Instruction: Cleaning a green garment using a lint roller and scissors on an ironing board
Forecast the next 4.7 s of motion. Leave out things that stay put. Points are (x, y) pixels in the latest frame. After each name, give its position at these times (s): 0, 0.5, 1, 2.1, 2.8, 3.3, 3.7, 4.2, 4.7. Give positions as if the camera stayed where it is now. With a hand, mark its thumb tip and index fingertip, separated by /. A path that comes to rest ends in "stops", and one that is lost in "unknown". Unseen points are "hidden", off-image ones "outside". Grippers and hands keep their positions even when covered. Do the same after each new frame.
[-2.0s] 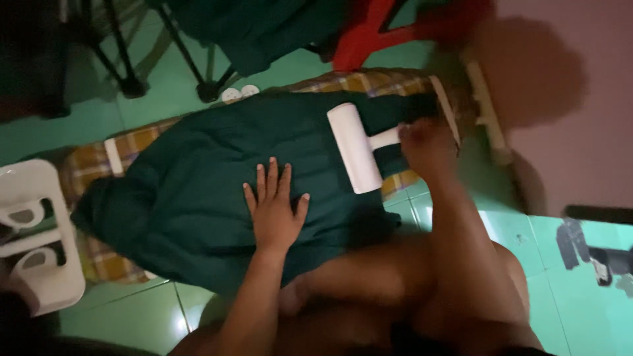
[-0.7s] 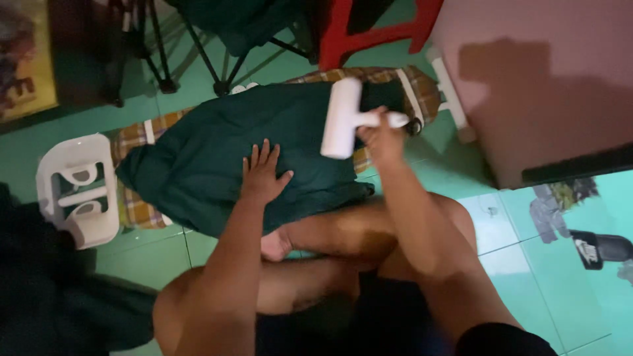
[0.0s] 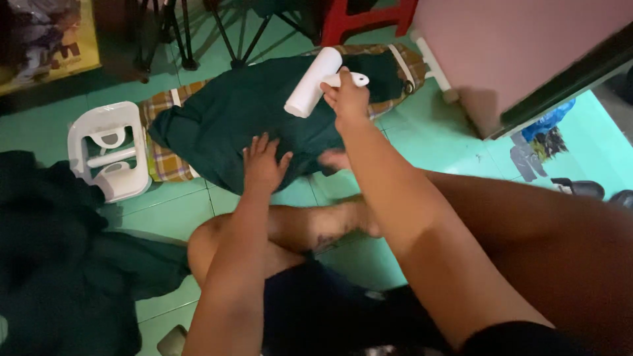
white lint roller: (315, 81) (351, 98) (341, 104) (343, 129) (396, 95) (314, 99) (370, 87) (316, 89) (349, 79)
dark green garment: (265, 119) (271, 123) (256, 127) (255, 109) stops
left hand: (292, 151)/(278, 140) (339, 178)/(338, 153) (330, 174)/(325, 176) (325, 142)/(321, 117) (312, 129)/(299, 108) (308, 131)/(294, 110) (307, 129)/(293, 107) (311, 132)/(296, 108) (303, 123)/(294, 108)
right hand: (344, 67)/(343, 76) (391, 83)/(378, 90) (388, 111)/(384, 119) (373, 114)/(380, 116) (424, 81)/(424, 86) (340, 84)/(336, 94) (405, 84)/(406, 83) (346, 73)/(344, 77) (382, 68)/(380, 72)

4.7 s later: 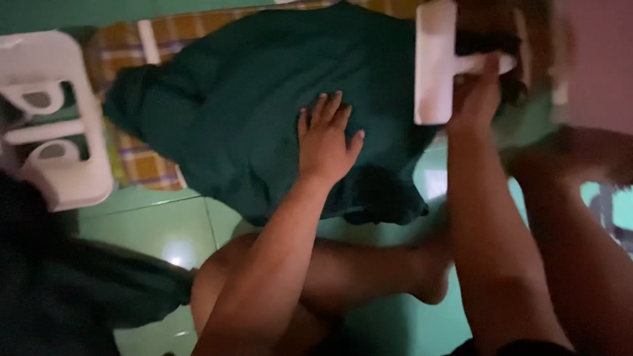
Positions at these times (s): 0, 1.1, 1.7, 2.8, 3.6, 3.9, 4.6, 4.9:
white lint roller: (437, 63) (424, 65) (422, 64) (413, 63) (413, 63) (413, 63) (373, 64) (371, 69)
dark green garment: (287, 114) (303, 116) (307, 112) (304, 118) (301, 116) (277, 113) (297, 122) (272, 118)
left hand: (357, 131)/(346, 100) (167, 57)/(140, 32) (321, 53)/(298, 10) (224, 167)/(210, 168) (172, 126)/(110, 113) (117, 131)/(103, 132) (305, 122)/(290, 102) (368, 173)/(363, 171)
right hand: (493, 58)/(481, 56) (480, 50)/(465, 61) (479, 49)/(465, 62) (496, 74)/(502, 58) (521, 82)/(526, 76) (456, 82)/(467, 77) (429, 51)/(422, 61) (405, 50)/(399, 59)

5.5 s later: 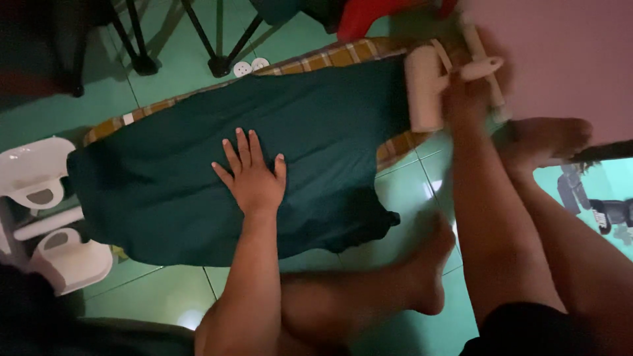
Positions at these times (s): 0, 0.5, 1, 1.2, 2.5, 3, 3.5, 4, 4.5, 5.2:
white lint roller: (426, 88) (316, 141) (398, 70) (307, 138) (389, 71) (408, 105) (316, 138) (432, 90) (306, 140) (419, 100)
left hand: (278, 155)/(249, 133) (277, 157)/(250, 133) (288, 161)/(249, 131) (294, 170)/(252, 132) (301, 179)/(254, 134) stops
right hand: (454, 64)/(451, 57) (345, 120)/(343, 119) (400, 78)/(397, 81) (340, 113)/(337, 111) (419, 74)/(422, 76) (436, 89)/(438, 95) (351, 116)/(346, 114) (450, 60)/(458, 65) (333, 119)/(334, 117) (447, 75)/(443, 73)

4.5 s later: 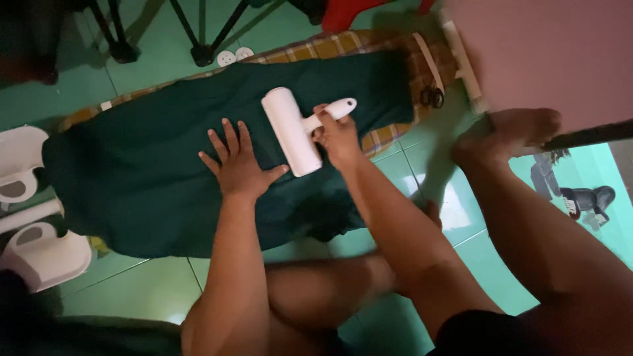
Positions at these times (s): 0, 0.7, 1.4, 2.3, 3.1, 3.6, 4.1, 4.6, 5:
white lint roller: (293, 131) (403, 90) (262, 117) (268, 134) (348, 112) (279, 136) (374, 103) (340, 112) (346, 98)
left hand: (283, 170)/(240, 123) (287, 167)/(239, 121) (247, 143)/(224, 119) (256, 153)/(224, 117) (261, 147)/(226, 117) (255, 146)/(224, 118) (256, 145)/(222, 117) stops
right hand: (319, 110)/(320, 108) (429, 66)/(426, 63) (288, 98)/(287, 96) (294, 115)/(291, 113) (374, 92)/(374, 95) (308, 116)/(305, 114) (406, 83)/(404, 87) (361, 91)/(364, 92) (375, 83)/(374, 84)

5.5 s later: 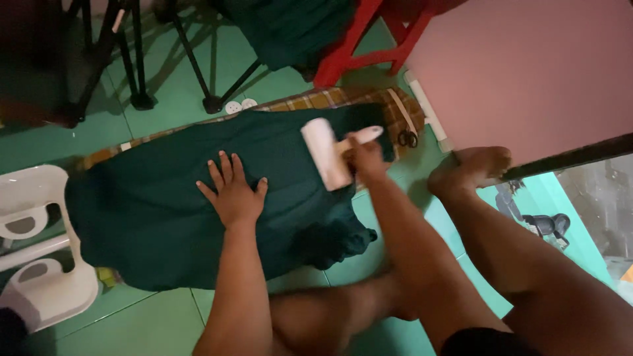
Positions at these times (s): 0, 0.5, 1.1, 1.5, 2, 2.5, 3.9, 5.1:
white lint roller: (327, 153) (305, 161) (364, 147) (279, 174) (359, 153) (275, 183) (371, 151) (324, 140)
right hand: (349, 137)/(351, 143) (333, 146)/(331, 148) (386, 127)/(384, 136) (304, 151)/(299, 153) (383, 135)/(381, 141) (296, 161)/(295, 164) (386, 134)/(391, 134) (344, 136)/(346, 130)

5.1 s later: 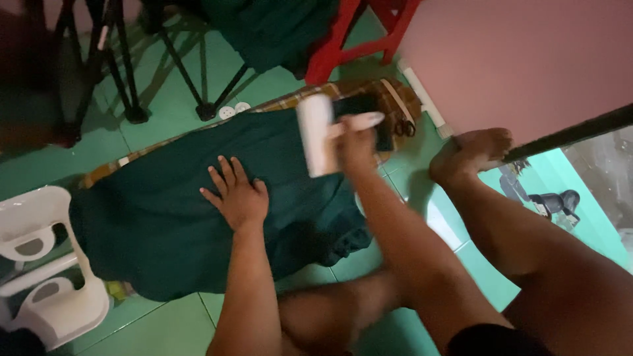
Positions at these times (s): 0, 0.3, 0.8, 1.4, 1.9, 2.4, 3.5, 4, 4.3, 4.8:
white lint roller: (319, 134) (283, 156) (423, 99) (392, 133) (309, 199) (304, 216) (351, 274) (342, 173) (320, 177) (321, 188)
left hand: (253, 182)/(232, 160) (252, 182)/(233, 160) (254, 181)/(231, 158) (252, 182)/(233, 161) (281, 197)/(288, 197) (289, 231)/(285, 231) (336, 328)/(306, 307) (322, 177)/(308, 179) (306, 189)/(290, 184) (305, 189)/(292, 190)
right hand: (339, 129)/(341, 122) (305, 134)/(305, 136) (444, 80)/(440, 93) (413, 112)/(413, 116) (319, 238)/(315, 222) (373, 211)/(350, 198) (405, 218)/(381, 194) (376, 148)/(363, 139) (354, 160)/(341, 140) (348, 167)/(339, 159)

